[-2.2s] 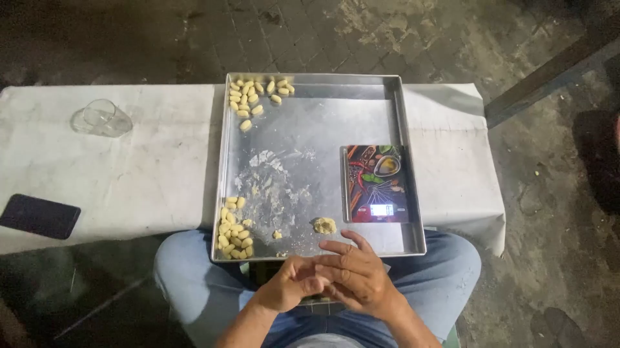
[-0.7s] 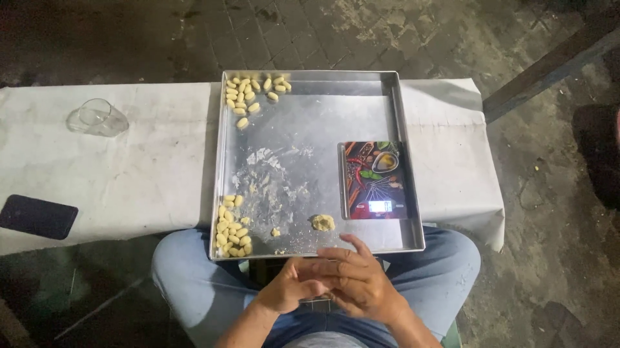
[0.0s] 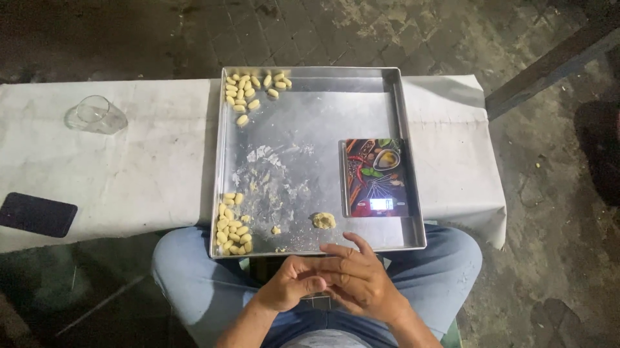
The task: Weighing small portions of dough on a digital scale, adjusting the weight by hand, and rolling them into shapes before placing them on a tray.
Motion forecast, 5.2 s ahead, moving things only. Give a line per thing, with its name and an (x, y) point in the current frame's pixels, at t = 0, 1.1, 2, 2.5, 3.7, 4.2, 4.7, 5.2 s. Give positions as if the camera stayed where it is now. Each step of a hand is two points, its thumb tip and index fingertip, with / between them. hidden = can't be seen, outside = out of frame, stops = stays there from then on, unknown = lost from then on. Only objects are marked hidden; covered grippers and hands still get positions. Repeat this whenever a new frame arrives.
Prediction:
left hand: (324, 283)/(344, 268) (327, 280)/(332, 270) (328, 288)/(339, 280) (331, 278)/(343, 262) (331, 277)/(338, 267) (333, 282)/(329, 280) (331, 279)/(343, 262) (331, 282)/(334, 275)
right hand: (323, 287)/(321, 277) (326, 284)/(317, 271) (327, 294)/(310, 274) (321, 277)/(323, 271) (319, 276)/(321, 268) (326, 287)/(316, 264) (322, 274)/(330, 271) (325, 283)/(320, 268)

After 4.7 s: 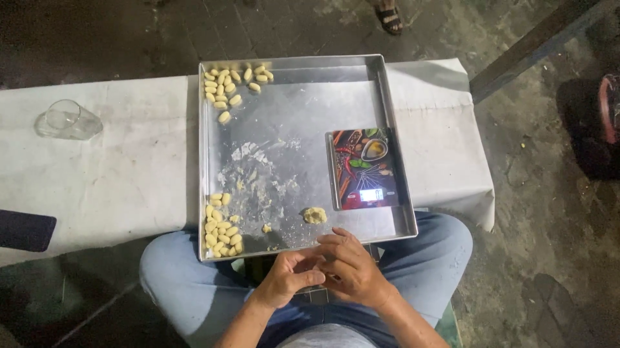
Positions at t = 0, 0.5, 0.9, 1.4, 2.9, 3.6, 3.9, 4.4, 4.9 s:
left hand: (324, 275)/(335, 257) (325, 278)/(327, 270) (322, 275)/(329, 269) (323, 275)/(320, 269) (324, 273)/(325, 261) (324, 277)/(331, 262) stops
right hand: (315, 272)/(323, 268) (317, 280)/(312, 266) (315, 272)/(320, 268) (313, 275)/(315, 265) (318, 270)/(315, 264) (319, 275)/(315, 263) (318, 277)/(312, 259) (321, 267)/(322, 264) (321, 275)/(312, 262)

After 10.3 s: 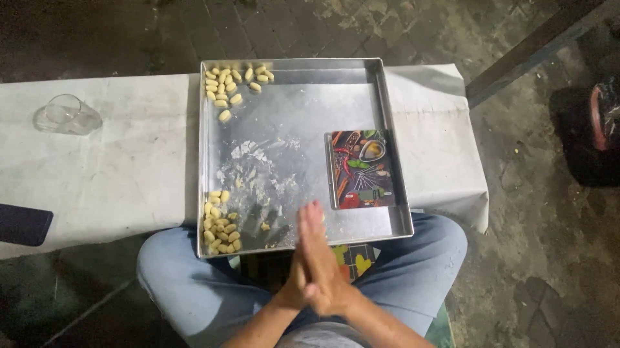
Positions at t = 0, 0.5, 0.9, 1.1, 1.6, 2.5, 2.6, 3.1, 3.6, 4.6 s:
left hand: (278, 226)/(299, 197) (267, 237)/(310, 202) (265, 230)/(296, 185) (265, 231)/(296, 184) (262, 226)/(297, 181) (266, 253)/(311, 207) (261, 236)/(293, 185) (299, 301)/(296, 231) (267, 230)/(303, 187) (265, 218)/(306, 187)
right hand: (311, 288)/(303, 220) (312, 289)/(306, 215) (303, 312)/(296, 236) (316, 292)/(314, 210) (284, 343)/(266, 237) (312, 296)/(309, 221) (297, 333)/(282, 248) (291, 344)/(276, 251) (299, 318)/(296, 225) (291, 316)/(286, 241)

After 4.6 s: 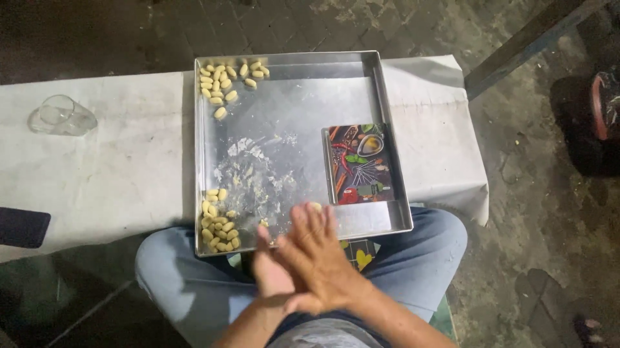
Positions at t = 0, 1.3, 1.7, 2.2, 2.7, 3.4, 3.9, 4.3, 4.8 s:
left hand: (259, 215)/(302, 183) (280, 241)/(320, 208) (258, 231)/(316, 206) (271, 218)/(307, 187) (266, 217)/(307, 187) (262, 221)/(307, 190) (285, 282)/(284, 225) (289, 231)/(321, 201) (257, 214)/(304, 185)
right hand: (287, 313)/(280, 238) (295, 302)/(283, 228) (297, 300)/(294, 228) (281, 324)/(273, 247) (288, 313)/(278, 236) (278, 324)/(269, 248) (286, 300)/(280, 229) (294, 284)/(293, 217) (283, 316)/(274, 240)

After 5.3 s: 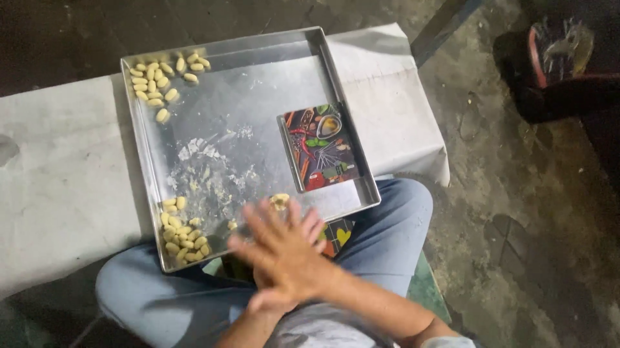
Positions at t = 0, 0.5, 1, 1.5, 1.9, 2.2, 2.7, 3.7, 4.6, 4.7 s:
left hand: (229, 235)/(273, 195) (212, 226)/(257, 183) (228, 236)/(269, 201) (214, 228)/(259, 184) (222, 230)/(264, 190) (203, 225)/(251, 182) (216, 233)/(265, 199) (238, 236)/(275, 202) (212, 233)/(258, 198) (213, 230)/(258, 198)
right hand: (251, 309)/(233, 239) (251, 328)/(226, 248) (257, 300)/(245, 226) (251, 307)/(240, 229) (240, 320)/(221, 237) (244, 313)/(222, 231) (253, 300)/(237, 221) (253, 292)/(242, 219) (243, 308)/(224, 239) (250, 285)/(240, 214)

